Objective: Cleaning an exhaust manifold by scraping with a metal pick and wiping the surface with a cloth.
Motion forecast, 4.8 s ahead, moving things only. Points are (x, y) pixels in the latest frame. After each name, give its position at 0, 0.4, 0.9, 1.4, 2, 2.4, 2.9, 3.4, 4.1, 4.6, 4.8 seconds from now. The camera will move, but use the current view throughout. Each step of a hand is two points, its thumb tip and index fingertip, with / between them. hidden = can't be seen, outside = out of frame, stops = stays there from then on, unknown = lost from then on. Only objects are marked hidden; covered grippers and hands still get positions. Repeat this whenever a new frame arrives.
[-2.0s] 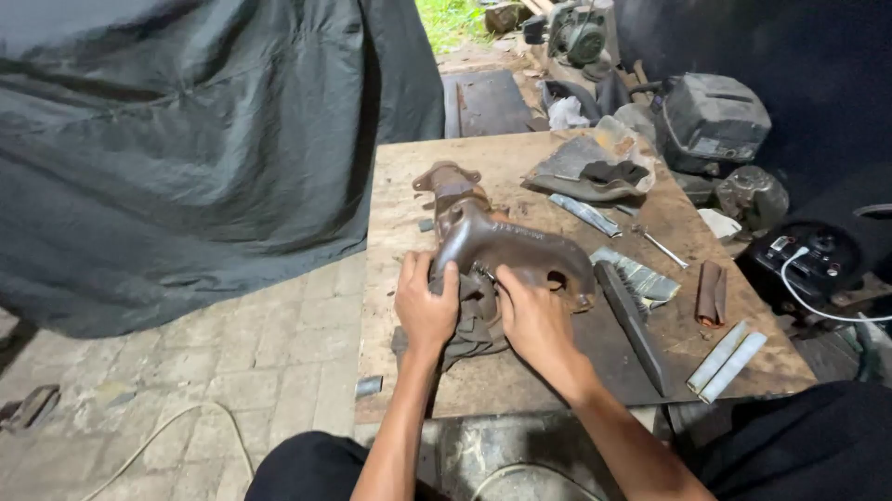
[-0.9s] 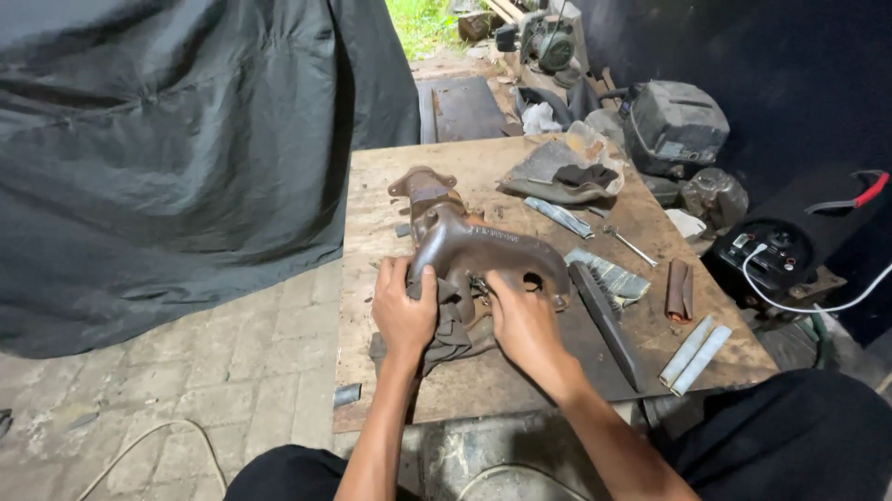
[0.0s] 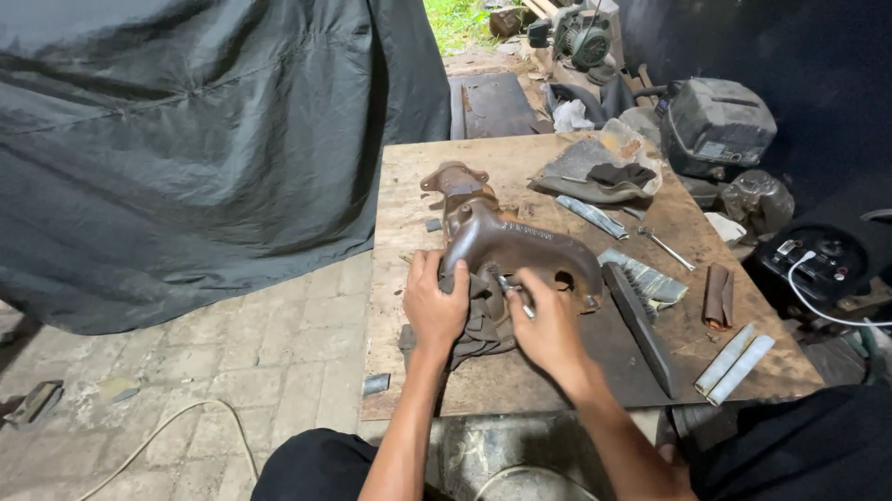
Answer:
small metal scraping brush: (517, 294) (514, 287) (509, 292) (514, 288) (502, 313) (502, 277) (502, 280) (503, 281) (506, 281) (499, 276) (511, 283)
left hand: (464, 265)/(452, 258) (462, 265)/(450, 259) (464, 267)/(451, 260) (447, 284)/(456, 263) (416, 284)/(436, 263) (418, 281)/(437, 268) (423, 282)/(439, 273) stops
right hand: (509, 295)/(506, 286) (512, 292)/(509, 282) (509, 292)/(502, 287) (514, 294)/(510, 288) (496, 317)/(486, 304) (517, 294)/(504, 278) (511, 293)/(507, 282) (512, 293)/(511, 287) (512, 291)/(513, 292) (506, 286)/(502, 290) (516, 295)/(518, 293)

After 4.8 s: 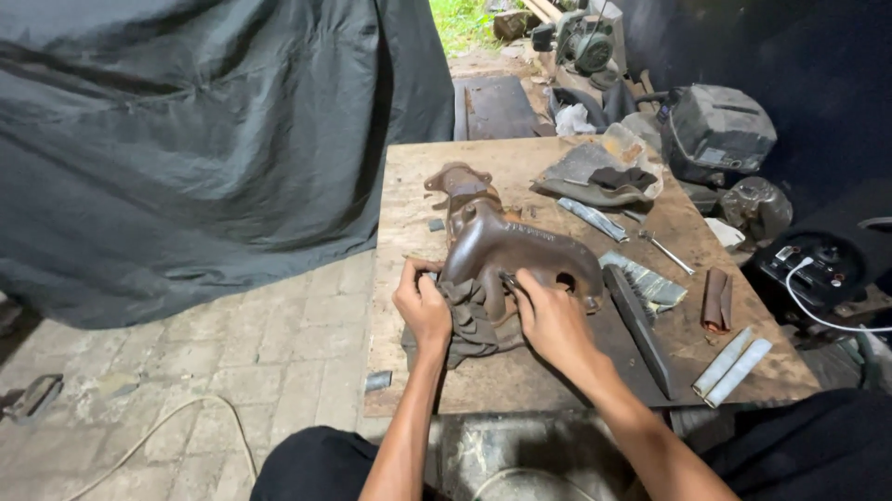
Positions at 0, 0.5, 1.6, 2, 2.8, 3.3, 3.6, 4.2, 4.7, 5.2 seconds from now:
small metal scraping brush: (511, 283) (513, 285) (497, 276) (505, 285) (503, 289) (508, 285) (511, 275) (490, 278) (512, 284) (517, 275)
right hand: (516, 294)/(518, 293) (519, 297)/(517, 285) (504, 289)/(497, 275) (500, 293)/(501, 269) (503, 289)/(495, 295) (508, 288)/(504, 286) (510, 283)/(511, 277) (493, 286)/(491, 277) (502, 287)/(506, 288) (511, 283)/(511, 279)

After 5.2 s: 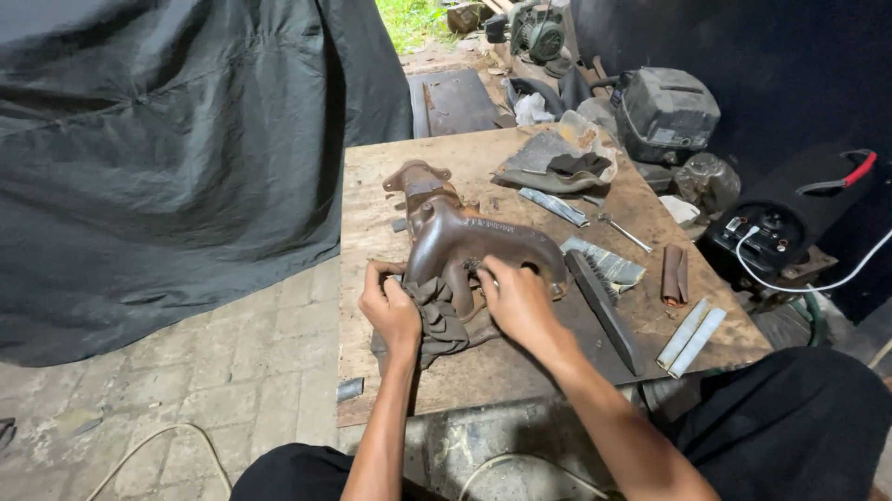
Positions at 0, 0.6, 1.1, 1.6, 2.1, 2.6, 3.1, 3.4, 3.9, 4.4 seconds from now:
small metal scraping brush: (482, 269) (464, 278) (471, 278) (476, 276) (482, 271) (502, 290) (475, 283) (500, 294) (495, 287) (475, 277)
right hand: (477, 277)/(477, 273) (461, 279)/(458, 274) (469, 281)/(466, 280) (477, 280)/(478, 282) (485, 277)/(486, 273) (513, 306)/(503, 286) (477, 290)/(466, 273) (495, 299)/(485, 285) (492, 292)/(486, 275) (473, 287)/(469, 279)

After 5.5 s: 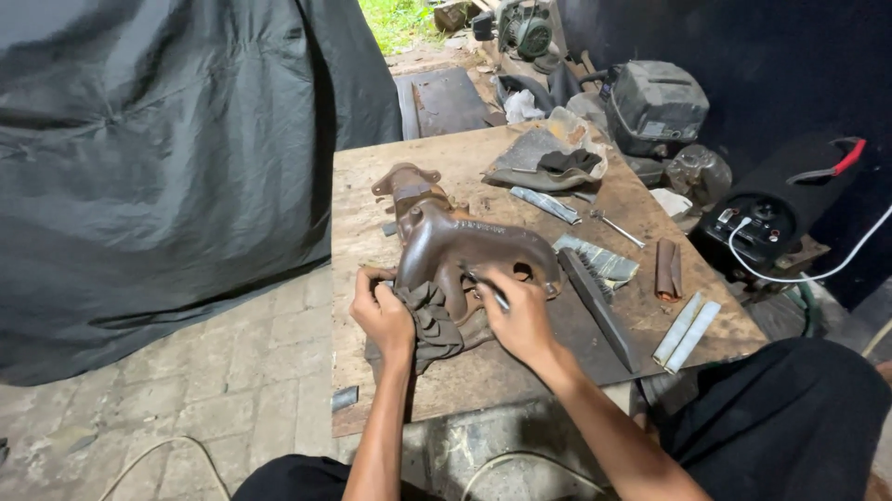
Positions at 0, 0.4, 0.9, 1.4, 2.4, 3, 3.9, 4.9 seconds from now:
small metal scraping brush: (486, 287) (479, 287) (466, 281) (467, 248) (470, 275) (466, 283) (468, 277) (481, 264)
right hand: (478, 286)/(474, 280) (467, 285)/(460, 280) (462, 285)/(453, 277) (457, 250)/(451, 235) (469, 275)/(460, 269) (461, 283)/(456, 276) (461, 278)/(457, 264) (480, 269)/(486, 274)

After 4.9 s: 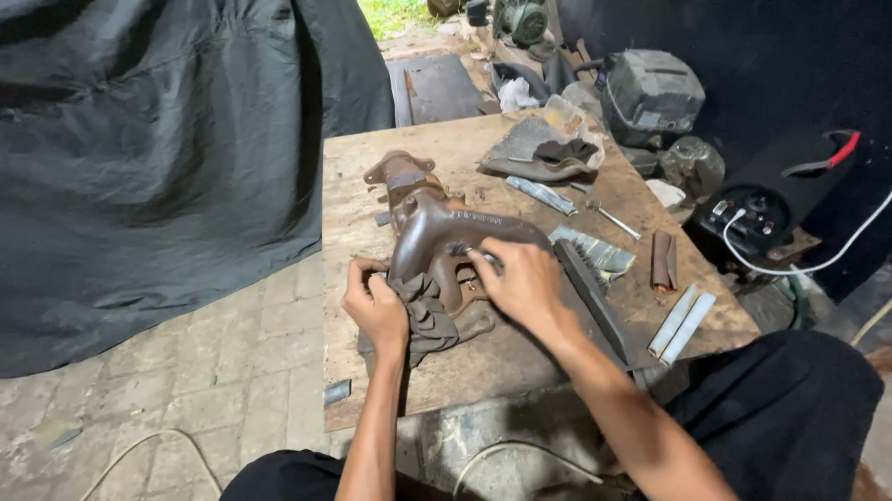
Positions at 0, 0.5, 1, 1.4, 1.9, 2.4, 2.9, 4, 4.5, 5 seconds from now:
small metal scraping brush: (475, 255) (466, 256) (454, 258) (468, 267) (471, 252) (455, 252) (459, 256) (459, 257) (475, 257) (489, 248)
right hand: (474, 259)/(480, 264) (462, 261)/(469, 265) (459, 268)/(463, 267) (460, 268)/(466, 273) (472, 260)/(474, 259) (460, 258)/(465, 268) (461, 262)/(465, 265) (462, 261)/(459, 258) (471, 261)/(470, 257) (493, 256)/(492, 254)

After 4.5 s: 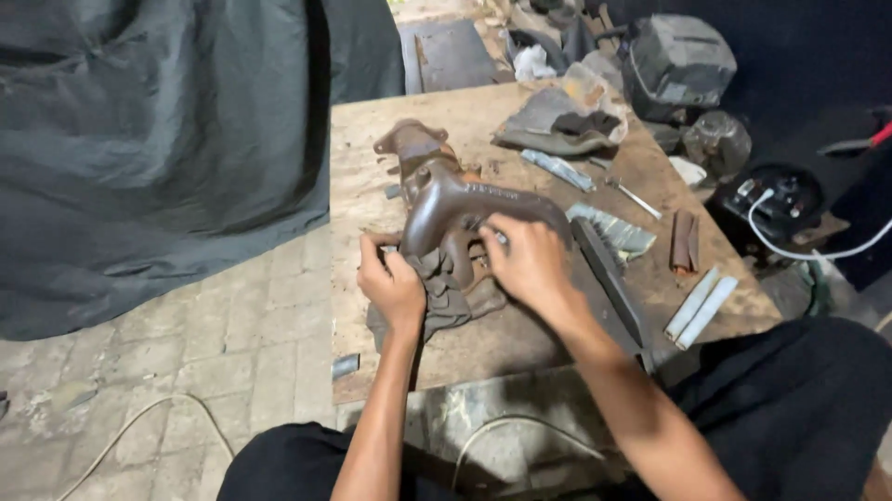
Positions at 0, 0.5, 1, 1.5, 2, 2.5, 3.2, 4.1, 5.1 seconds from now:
small metal scraping brush: (488, 231) (502, 221) (477, 220) (457, 233) (465, 222) (460, 214) (460, 214) (451, 224) (452, 203)
right hand: (484, 235)/(482, 231) (507, 230)/(505, 228) (491, 228)/(492, 227) (477, 244)/(474, 242) (480, 227)/(480, 227) (473, 221)/(477, 224) (474, 214)/(487, 223) (473, 230)/(478, 238) (463, 219)/(464, 218)

